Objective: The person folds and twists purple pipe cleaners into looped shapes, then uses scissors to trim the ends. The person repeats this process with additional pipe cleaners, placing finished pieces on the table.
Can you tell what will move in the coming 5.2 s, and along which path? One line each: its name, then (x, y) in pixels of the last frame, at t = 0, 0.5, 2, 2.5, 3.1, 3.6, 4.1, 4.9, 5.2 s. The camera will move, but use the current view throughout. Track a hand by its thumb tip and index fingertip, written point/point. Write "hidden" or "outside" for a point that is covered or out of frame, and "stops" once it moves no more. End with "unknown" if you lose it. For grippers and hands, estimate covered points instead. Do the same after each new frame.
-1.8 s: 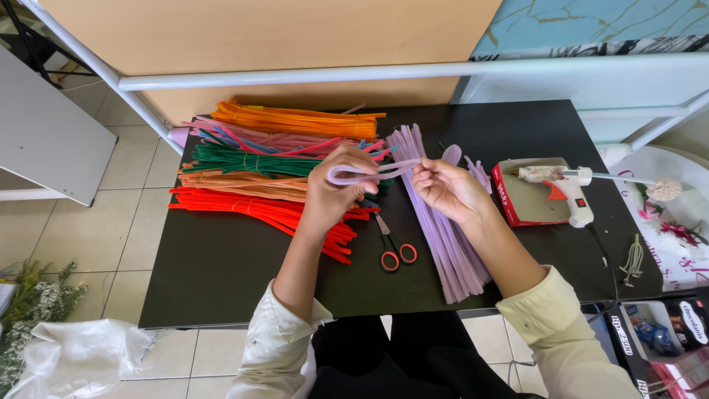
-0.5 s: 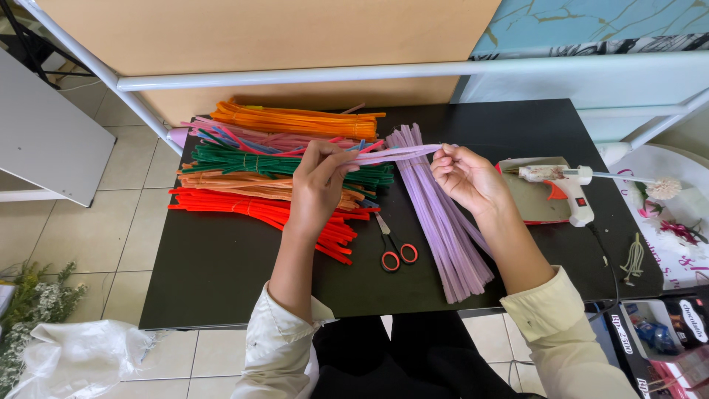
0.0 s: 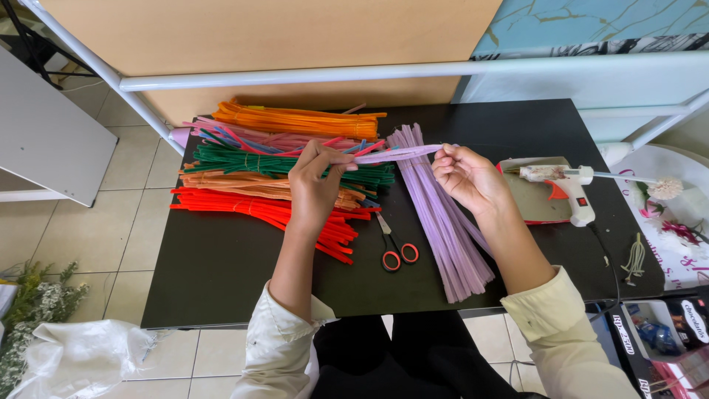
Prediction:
black and red scissors: (393, 246) (393, 246) (393, 246) (393, 243) (428, 236) (403, 194) (404, 186) (396, 191) (400, 191)
purple pipe cleaner: (393, 154) (394, 154) (341, 168) (356, 180) (360, 178) (361, 183) (369, 180) (370, 163) (375, 162)
left hand: (356, 160)/(356, 159) (356, 160)/(348, 160) (333, 150)/(351, 149) (356, 160)/(354, 151) (372, 165)/(362, 163) (375, 167)/(361, 164) (382, 171)/(371, 165) (357, 159)/(372, 153) (374, 162)/(382, 170)
right hand: (447, 147)/(446, 150) (447, 147)/(445, 149) (391, 247)/(401, 240) (402, 264)/(411, 252) (444, 256)/(429, 243) (422, 207)/(387, 216) (424, 192)/(389, 207) (406, 200)/(384, 204) (414, 201)/(389, 206)

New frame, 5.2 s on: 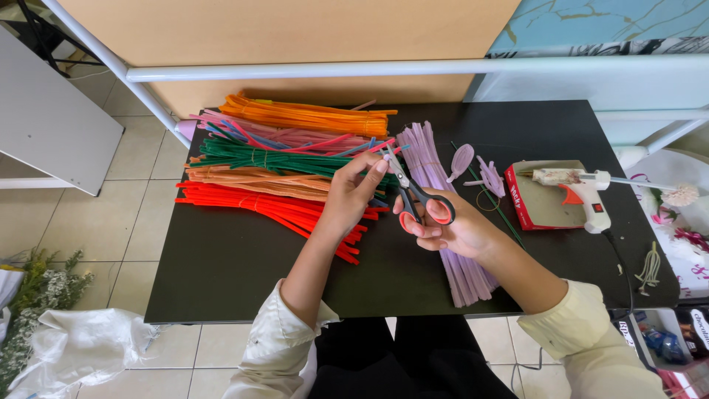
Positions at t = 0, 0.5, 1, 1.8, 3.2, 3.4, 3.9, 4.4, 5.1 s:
black and red scissors: (411, 192) (415, 195) (416, 197) (417, 199) (400, 255) (409, 256) stops
purple pipe cleaner: (384, 161) (386, 162) (388, 163) (393, 170) (357, 182) (363, 186) (380, 205) (415, 201) (425, 204)
left hand: (383, 161)/(392, 169) (386, 166)/(394, 176) (388, 169)/(395, 179) (394, 172)/(400, 181) (351, 167)/(341, 144) (360, 160)/(359, 145) (404, 192)/(414, 181) (423, 211)/(438, 196) (425, 215)/(437, 202)
right hand: (424, 202)/(398, 207) (425, 206)/(402, 212) (425, 208)/(409, 218) (433, 206)/(398, 210) (416, 256)/(404, 241) (435, 215)/(435, 200) (447, 202)/(450, 190) (446, 204)/(455, 202) (473, 226)/(463, 222)

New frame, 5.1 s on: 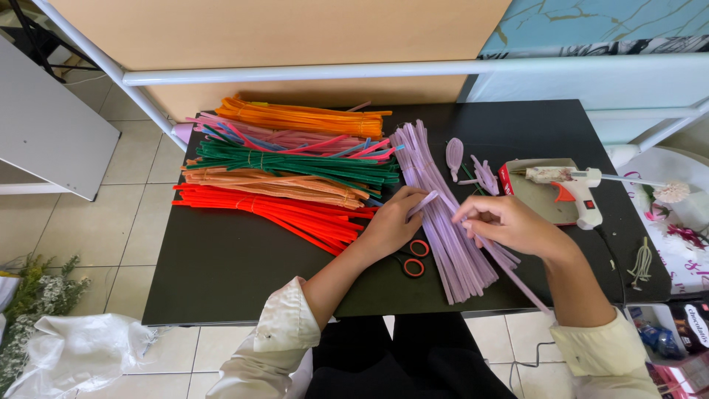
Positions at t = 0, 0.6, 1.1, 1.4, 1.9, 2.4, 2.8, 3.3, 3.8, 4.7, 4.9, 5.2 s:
purple pipe cleaner: (421, 204) (401, 208) (439, 203) (433, 189) (464, 239) (433, 194) (371, 193) (361, 190) (364, 182) (390, 191) stops
purple pipe cleaner: (495, 253) (523, 158) (530, 108) (544, 124) (537, 173) (541, 164) (406, 194) (439, 192) (396, 230) stops
bundle of purple pipe cleaners: (441, 217) (450, 230) (451, 224) (446, 218) (445, 217) (436, 198) stops
left hand: (420, 214)/(432, 202) (413, 192)/(430, 187) (429, 214)/(443, 201) (421, 200)/(434, 185) (450, 242)/(472, 239) (418, 203)/(425, 200) (366, 156)/(385, 148) (345, 154)/(362, 154) (372, 165)/(382, 168) (406, 183)/(412, 175) (408, 183)/(411, 181) (409, 183)/(411, 183)
right hand: (468, 225)/(458, 221) (488, 162)/(475, 160) (490, 107)/(476, 111) (510, 121)/(497, 116) (523, 167)/(506, 160) (524, 158)/(509, 147) (412, 207)/(401, 193) (459, 164)/(442, 163) (399, 213)/(400, 230) (417, 187)/(410, 182) (418, 188)/(415, 178) (416, 189)/(416, 171)

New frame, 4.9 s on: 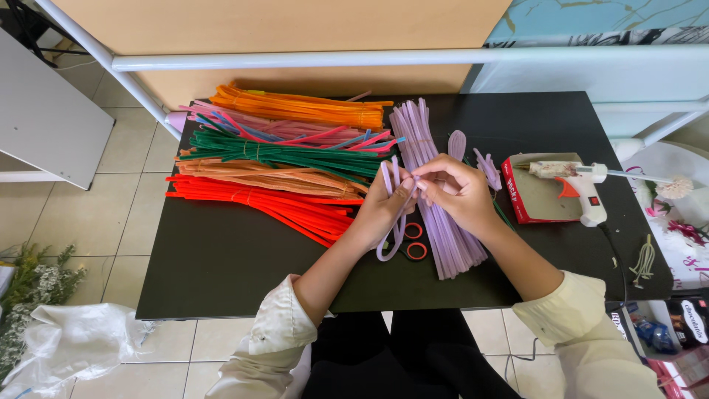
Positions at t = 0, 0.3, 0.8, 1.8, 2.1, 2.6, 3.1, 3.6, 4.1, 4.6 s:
left hand: (410, 178)/(412, 176) (411, 178)/(413, 178) (412, 179)/(416, 181) (417, 186)/(420, 186) (418, 185)/(420, 186) (414, 182)/(417, 183) (414, 183)/(419, 184) (416, 187)/(420, 187) stops

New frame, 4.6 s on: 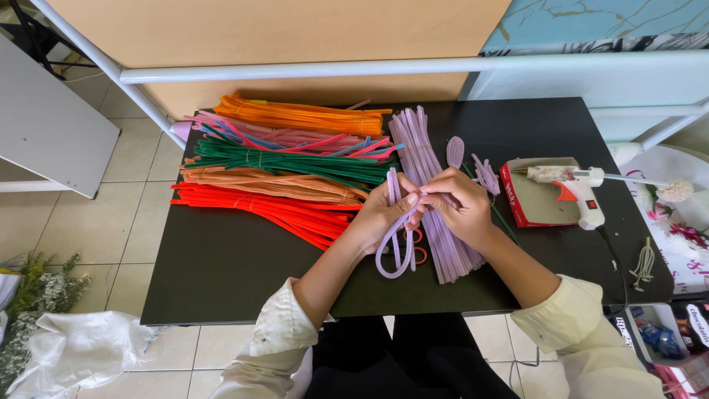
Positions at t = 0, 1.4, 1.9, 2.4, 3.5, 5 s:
purple pipe cleaner: (397, 197) (400, 199) (390, 210) (384, 247) stops
purple pipe cleaner: (395, 238) (396, 240) (443, 168) (435, 161) (464, 169) (465, 167)
short purple pipe cleaner piece: (408, 231) (392, 230) (392, 230) (390, 240) stops
left hand: (417, 195)/(418, 194) (419, 198)/(428, 198) (394, 175)/(400, 160) (407, 185)/(403, 176) (422, 195)/(417, 197) (420, 199)/(414, 179)
right hand: (421, 192)/(421, 188) (432, 191)/(434, 196) (498, 141)/(497, 145) (485, 146)/(484, 151) (517, 143)/(517, 148) (523, 143)/(526, 146)

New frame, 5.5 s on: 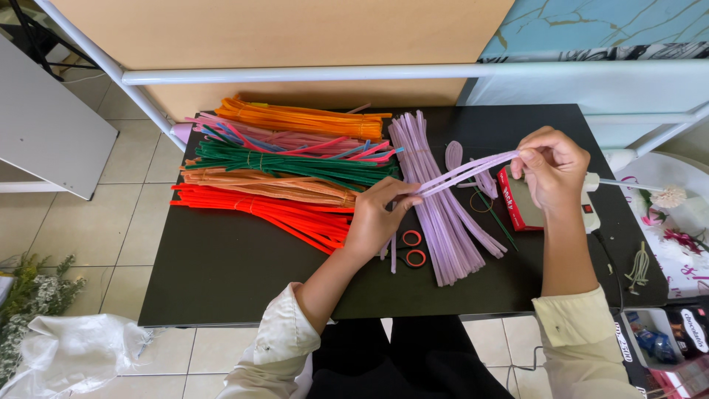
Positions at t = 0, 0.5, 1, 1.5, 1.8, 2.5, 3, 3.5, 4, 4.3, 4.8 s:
purple pipe cleaner: (384, 249) (384, 249) (384, 249) (384, 249) (384, 249) (384, 249) (401, 217) (439, 181) (423, 198) (416, 210) (412, 217)
purple pipe cleaner: (468, 171) (468, 170) (464, 168) (428, 161) (397, 174) (374, 192) (378, 190) (392, 194) (372, 191) (372, 193) (395, 196)
left hand: (422, 202)/(420, 186) (417, 199)/(419, 190) (412, 193)/(414, 184) (393, 177)/(388, 151) (375, 169)/(396, 160) (373, 175)/(371, 172) (383, 182)/(385, 172) (404, 188)/(396, 169) (382, 172)/(371, 165) (386, 174)/(369, 175) (415, 192)/(399, 184)
right hand: (522, 151)/(524, 151) (523, 149)/(525, 150) (520, 151)/(523, 152) (487, 153)/(488, 158) (440, 182)/(441, 189) (408, 218)/(399, 212) (406, 233)/(403, 233) (444, 190)/(438, 180) (440, 202)/(437, 200) (432, 213)/(434, 211) (421, 208)/(425, 207)

